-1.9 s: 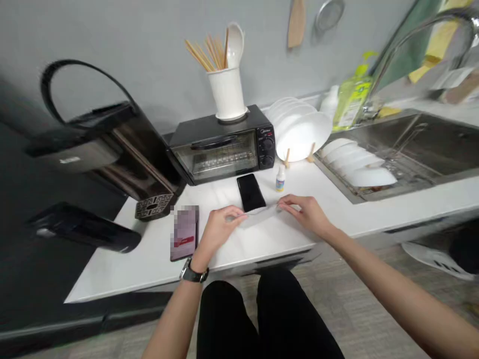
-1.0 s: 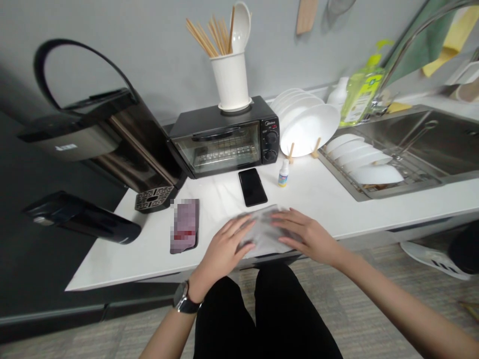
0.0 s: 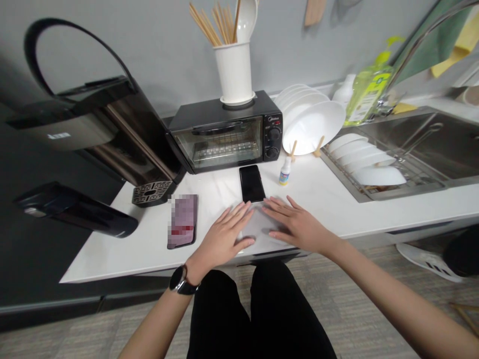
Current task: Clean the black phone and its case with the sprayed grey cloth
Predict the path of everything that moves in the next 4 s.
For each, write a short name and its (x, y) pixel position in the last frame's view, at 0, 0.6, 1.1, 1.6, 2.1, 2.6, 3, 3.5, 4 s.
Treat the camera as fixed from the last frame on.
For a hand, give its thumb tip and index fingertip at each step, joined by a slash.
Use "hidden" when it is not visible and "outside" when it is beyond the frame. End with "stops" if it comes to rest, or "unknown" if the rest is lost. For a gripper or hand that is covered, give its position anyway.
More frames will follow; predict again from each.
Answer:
small white spray bottle: (285, 171) (285, 171) (284, 184) (306, 309) (332, 276) (271, 210) (275, 212) (278, 211) (274, 212)
left hand: (254, 240)/(257, 212) (257, 252)/(266, 223) (251, 240)/(258, 220) (312, 309)/(287, 302) (232, 217)/(225, 237) (227, 213)/(222, 233) stops
right hand: (269, 234)/(260, 209) (277, 230)/(268, 209) (276, 190)/(273, 190) (293, 309)/(294, 312) (321, 259)/(299, 236) (272, 213)/(255, 201) (276, 215)/(265, 210) (277, 214)/(264, 209) (275, 214)/(261, 209)

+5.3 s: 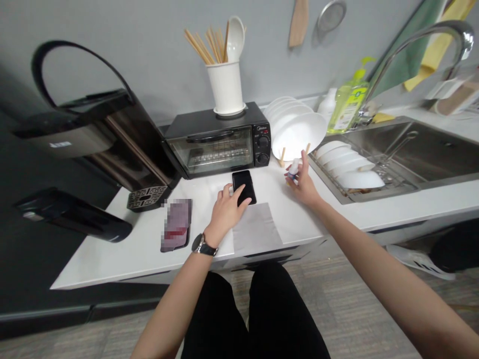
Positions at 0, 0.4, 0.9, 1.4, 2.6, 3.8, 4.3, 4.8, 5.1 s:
black smartphone: (244, 186) (242, 185) (255, 191) (256, 191) (254, 181) (251, 180) (209, 161) (235, 180) (239, 190)
translucent black-edged phone case: hidden hidden (255, 193) (256, 192) (256, 183) (255, 184) (247, 184) (264, 181) (269, 181)
left hand: (248, 199)/(243, 187) (244, 195)/(235, 185) (250, 204)/(251, 180) (252, 204)/(251, 179) (259, 198)/(244, 166) (258, 194)/(245, 165) (221, 173)/(211, 153) (242, 190)/(235, 173) (246, 201)/(243, 182)
right hand: (285, 177)/(301, 151) (296, 189)/(293, 180) (260, 172)/(254, 179) (263, 171)/(256, 181) (266, 169)/(259, 179) (263, 168)/(257, 178) (259, 175)/(262, 177) (275, 171)/(280, 171) (278, 176)/(283, 171)

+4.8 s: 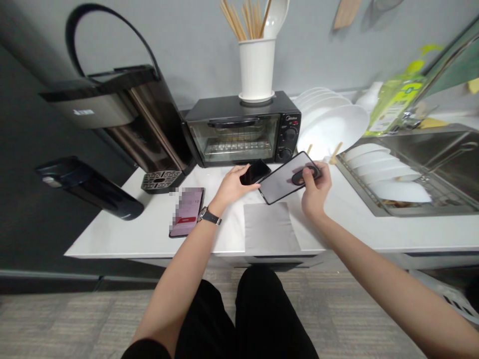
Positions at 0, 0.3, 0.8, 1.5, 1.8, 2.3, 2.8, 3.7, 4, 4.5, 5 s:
grey cleaning cloth: (270, 226) (270, 226) (270, 226) (324, 196) (280, 211) (264, 220) (245, 226) (249, 226) (278, 224) (246, 223) (282, 218)
black smartphone: (254, 173) (257, 185) stops
translucent black-edged phone case: (288, 177) (295, 178) (278, 196) (262, 223) (261, 224) (266, 226) (271, 225) (275, 226) (269, 227) (271, 223) (266, 225)
left hand: (260, 185)/(254, 166) (262, 197)/(261, 176) (267, 222)/(255, 180) (249, 241)/(247, 213) (256, 241)/(254, 205) (255, 243)/(250, 202) (256, 240)/(253, 201) (258, 243)/(256, 202) (258, 245)/(255, 202) (253, 238)/(253, 202) (259, 245)/(256, 202)
right hand: (304, 168)/(308, 168) (309, 173)/(314, 168) (297, 183)/(306, 183) (322, 202)/(325, 203) (273, 233)/(270, 216) (287, 246)/(279, 227) (234, 273)/(244, 225) (234, 282)/(245, 236) (289, 265)/(290, 235) (228, 272)/(245, 227) (280, 252)/(289, 222)

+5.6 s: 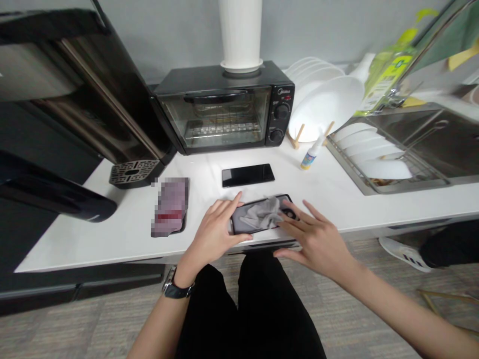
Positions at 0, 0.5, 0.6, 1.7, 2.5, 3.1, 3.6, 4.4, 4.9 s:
grey cleaning cloth: (263, 214) (238, 215) (237, 218) (276, 209) (276, 206) (281, 206) (242, 216) (276, 210) (238, 219)
left hand: (252, 236)/(244, 190) (248, 230)/(245, 189) (249, 230)/(245, 189) (251, 234)/(245, 189) (253, 233)/(247, 189) (251, 233)/(248, 189) (247, 231)/(245, 191) (250, 236)/(244, 189) (243, 231)/(242, 190)
right hand: (274, 254)/(276, 223) (221, 279)/(234, 215) (227, 281)/(233, 223) (283, 230)/(283, 209) (267, 230)/(280, 203) (283, 230)/(286, 209) (232, 263)/(242, 225) (275, 241)/(279, 215) (224, 258)/(233, 225)

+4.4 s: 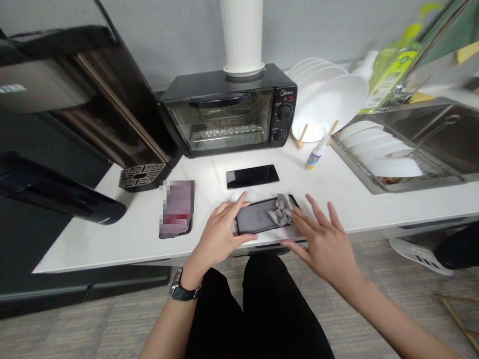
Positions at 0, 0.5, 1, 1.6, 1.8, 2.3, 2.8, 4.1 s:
grey cleaning cloth: (281, 210) (244, 220) (247, 211) (274, 211) (240, 218) (270, 201) (293, 207) (291, 203)
left hand: (256, 236)/(249, 191) (249, 232)/(247, 191) (250, 229)/(250, 191) (257, 234)/(253, 191) (246, 230)/(247, 192) (254, 230)/(252, 191) (259, 238)/(254, 193) (259, 235)/(254, 190)
right hand: (281, 241)/(285, 215) (230, 258)/(239, 226) (222, 250)/(246, 212) (253, 237)/(268, 208) (220, 253)/(232, 220) (241, 236)/(259, 206) (289, 231)/(289, 205) (284, 233)/(284, 206)

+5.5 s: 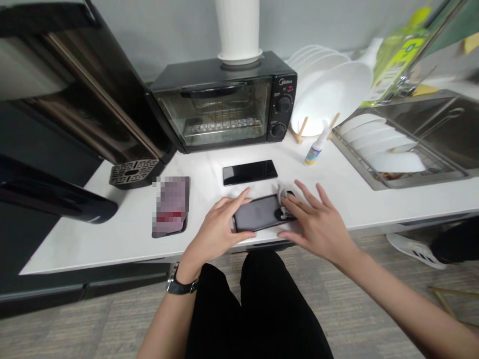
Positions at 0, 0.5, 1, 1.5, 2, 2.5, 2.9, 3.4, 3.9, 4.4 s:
grey cleaning cloth: (287, 198) (275, 206) (241, 221) (238, 214) (276, 207) (288, 201) (247, 215) (246, 219) (239, 226) (243, 228)
left hand: (255, 234)/(250, 187) (253, 233)/(247, 184) (251, 233)/(244, 185) (246, 227)/(246, 184) (252, 231)/(248, 185) (254, 230)/(251, 187) (253, 238)/(247, 191) (247, 238)/(245, 195) (248, 239)/(249, 198) (250, 237)/(254, 198)
right hand: (274, 236)/(276, 200) (288, 237)/(278, 208) (249, 266)/(238, 225) (227, 271)/(233, 222) (264, 236)/(273, 200) (280, 225)/(280, 200) (256, 246)/(250, 220) (245, 252)/(244, 225) (233, 262)/(237, 226) (225, 266)/(235, 227)

